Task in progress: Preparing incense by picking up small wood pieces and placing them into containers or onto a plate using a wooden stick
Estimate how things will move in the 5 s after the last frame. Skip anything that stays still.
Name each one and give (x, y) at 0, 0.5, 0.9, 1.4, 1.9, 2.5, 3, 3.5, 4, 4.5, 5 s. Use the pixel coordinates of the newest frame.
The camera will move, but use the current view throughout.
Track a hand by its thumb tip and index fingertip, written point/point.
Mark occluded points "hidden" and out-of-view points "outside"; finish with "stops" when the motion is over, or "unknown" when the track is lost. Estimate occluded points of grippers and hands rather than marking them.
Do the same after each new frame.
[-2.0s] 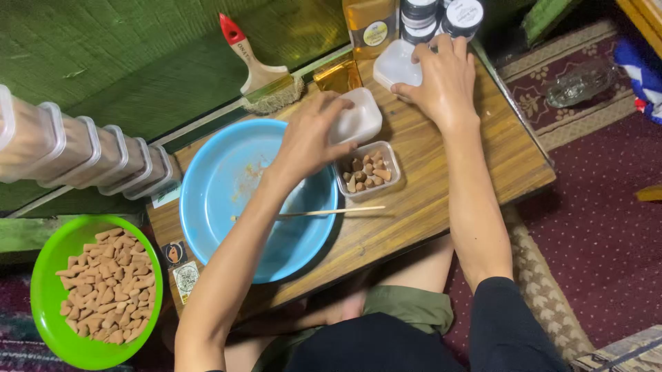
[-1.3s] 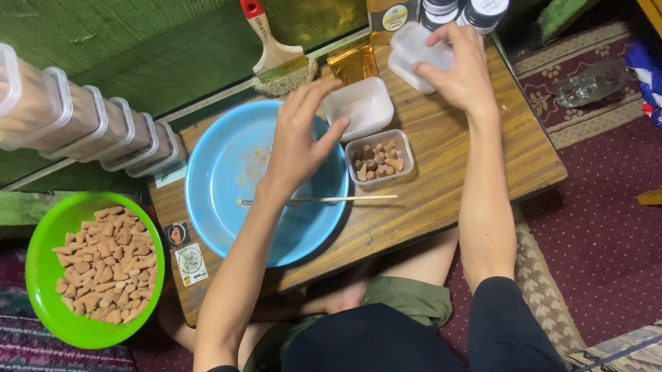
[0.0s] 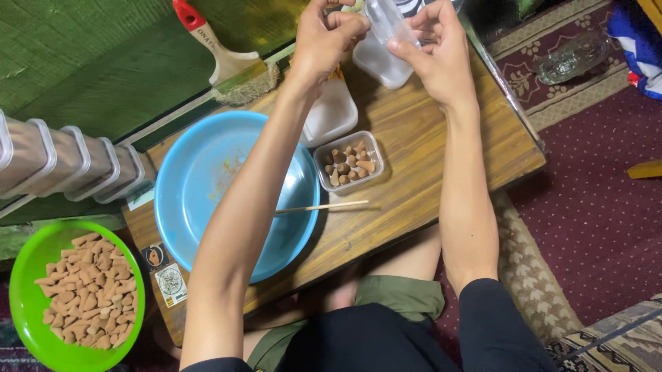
clear tub of incense cones: (349, 162) (349, 162) (349, 162) (349, 162) (349, 162) (349, 162) (349, 162) (349, 162) (350, 162) (358, 162) (363, 161)
clear plastic lid: (393, 23) (400, 33) (395, 30) (389, 30) (401, 29) (419, 20) (411, 21) (380, 137) (341, 163) (347, 165) (351, 165)
translucent plastic lids: (385, 26) (391, 35) (387, 34) (383, 32) (385, 45) (386, 44) (380, 54) stops
left hand: (367, 23)/(354, 7) (360, 46)/(368, 42) (378, 27)/(377, 27) (370, 29)/(369, 37) (371, 22)/(369, 31) (383, 37)/(369, 46) (351, 47)/(347, 49) (302, 178)/(300, 170) (317, 174)/(303, 160) (324, 173)/(318, 160) (324, 169)/(323, 145)
right hand: (391, 45)/(417, 26) (390, 55)/(404, 35) (386, 50)/(401, 35) (387, 46)/(402, 33) (391, 34)/(407, 27) (404, 22)/(421, 20) (401, 23)/(415, 13) (391, 164)/(391, 135) (357, 188)/(347, 169) (363, 193)/(349, 169) (368, 186)/(355, 156)

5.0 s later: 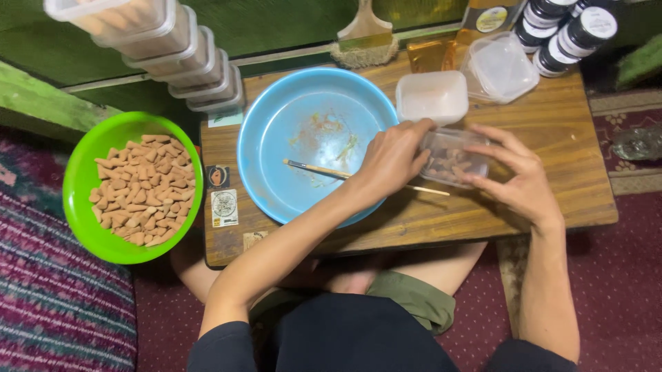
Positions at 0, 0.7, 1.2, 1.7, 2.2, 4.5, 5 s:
clear tub of incense cones: (453, 159) (453, 166) (449, 168) (455, 167) (454, 170) hidden outside
clear plastic lid: (454, 156) (453, 164) (449, 166) (455, 165) (453, 168) hidden outside
left hand: (422, 153)/(431, 130) (425, 151)/(432, 131) (424, 160)/(433, 137) (436, 158)/(435, 161) (432, 163)/(439, 154) unknown
right hand: (465, 180)/(464, 148) (454, 193)/(462, 159) (452, 192)/(459, 163) (468, 170)/(470, 159) (465, 167)/(466, 161) unknown

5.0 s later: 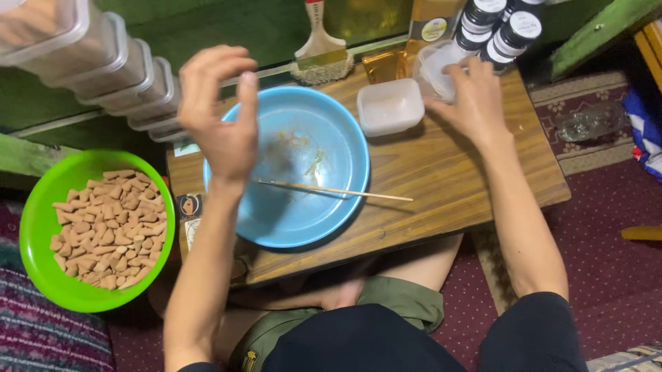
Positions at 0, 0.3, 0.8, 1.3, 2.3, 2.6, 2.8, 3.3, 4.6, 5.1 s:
empty clear plastic tub: hidden hidden (387, 101) (388, 102) (400, 157) (403, 157) stops
empty clear plastic tub: hidden hidden (391, 99) (392, 99) (403, 153) (423, 143) (432, 121) (388, 102) hidden hidden
long thin wooden brush: (333, 190) (333, 190) (333, 190) (333, 190) (333, 190) (333, 190) (333, 190) (333, 190) (324, 207) (280, 138)
left hand: (244, 72)/(252, 68) (370, 124)/(370, 82) (392, 129)/(386, 68) (391, 132)/(382, 67) (390, 187)/(404, 119) (393, 189)/(401, 113) (391, 186)/(396, 108) (317, 143)/(291, 93) (140, 231)/(135, 215) (128, 205)/(119, 198)
right hand: (422, 101)/(447, 73) (431, 94)/(435, 75) (389, 126)/(398, 121) (388, 132)/(393, 122) (400, 183)/(404, 173) (426, 159)/(423, 159) (432, 125)/(429, 129) (379, 123)/(381, 118) (307, 201)/(296, 205) (267, 156)/(267, 157)

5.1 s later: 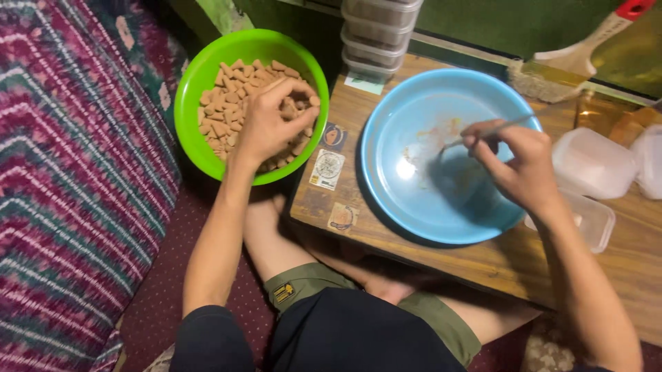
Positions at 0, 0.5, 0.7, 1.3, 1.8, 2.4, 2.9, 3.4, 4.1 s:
long thin wooden brush: (488, 131) (586, 99) (634, 121) outside (659, 198) outside outside outside outside
small brown incense cone: (309, 106) (476, 64) (487, 72) (477, 97) (480, 95) (481, 109) (483, 110) (474, 110) (479, 115)
left hand: (317, 108)/(315, 97) (475, 56)/(469, 52) (481, 79)/(474, 68) (476, 105)/(478, 92) (475, 104)/(479, 89) (477, 114)/(483, 100) (480, 114)/(487, 104) (474, 106)/(478, 94) (479, 116)/(484, 104)
right hand: (469, 142)/(467, 143) (480, 131)/(474, 137) (504, 128)/(497, 132) (547, 114)/(538, 105) (532, 125)/(525, 119) (542, 124)/(531, 120) (535, 123)/(527, 119) (525, 126)/(515, 126) (530, 125)/(519, 127)

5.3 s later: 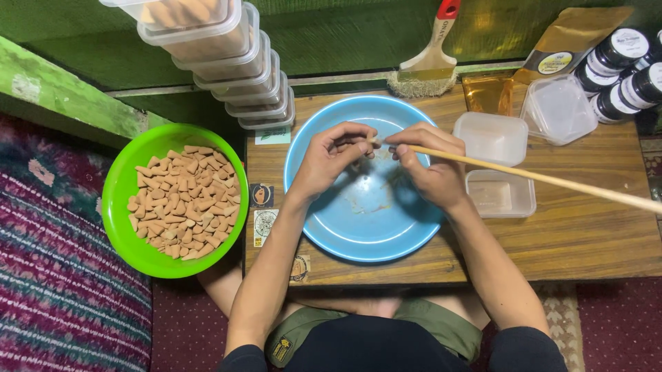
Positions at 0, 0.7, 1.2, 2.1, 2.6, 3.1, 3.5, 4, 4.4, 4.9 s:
long thin wooden brush: (515, 172) (520, 168) (521, 170) (521, 189) (517, 177) (514, 166) (514, 179) (514, 172) (515, 179) (516, 182)

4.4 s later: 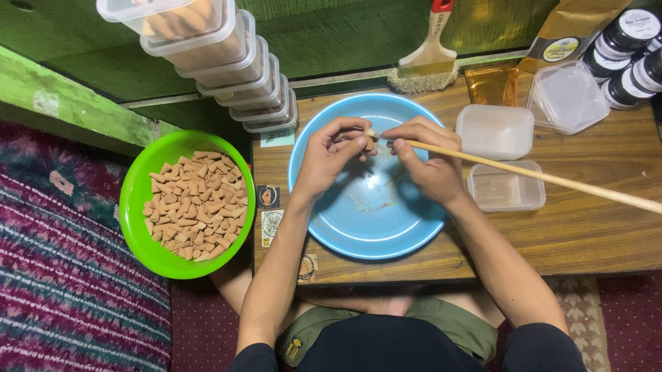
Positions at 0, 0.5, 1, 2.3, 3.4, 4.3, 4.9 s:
long thin wooden brush: (515, 169) (517, 172) (514, 153) (516, 155) (517, 166) (515, 146) (515, 162)
left hand: (367, 140)/(370, 123) (372, 145)/(375, 129) (365, 140)/(366, 115) (362, 133)/(365, 110) (369, 145)/(376, 119) (363, 139)/(370, 115) (365, 140)/(370, 116)

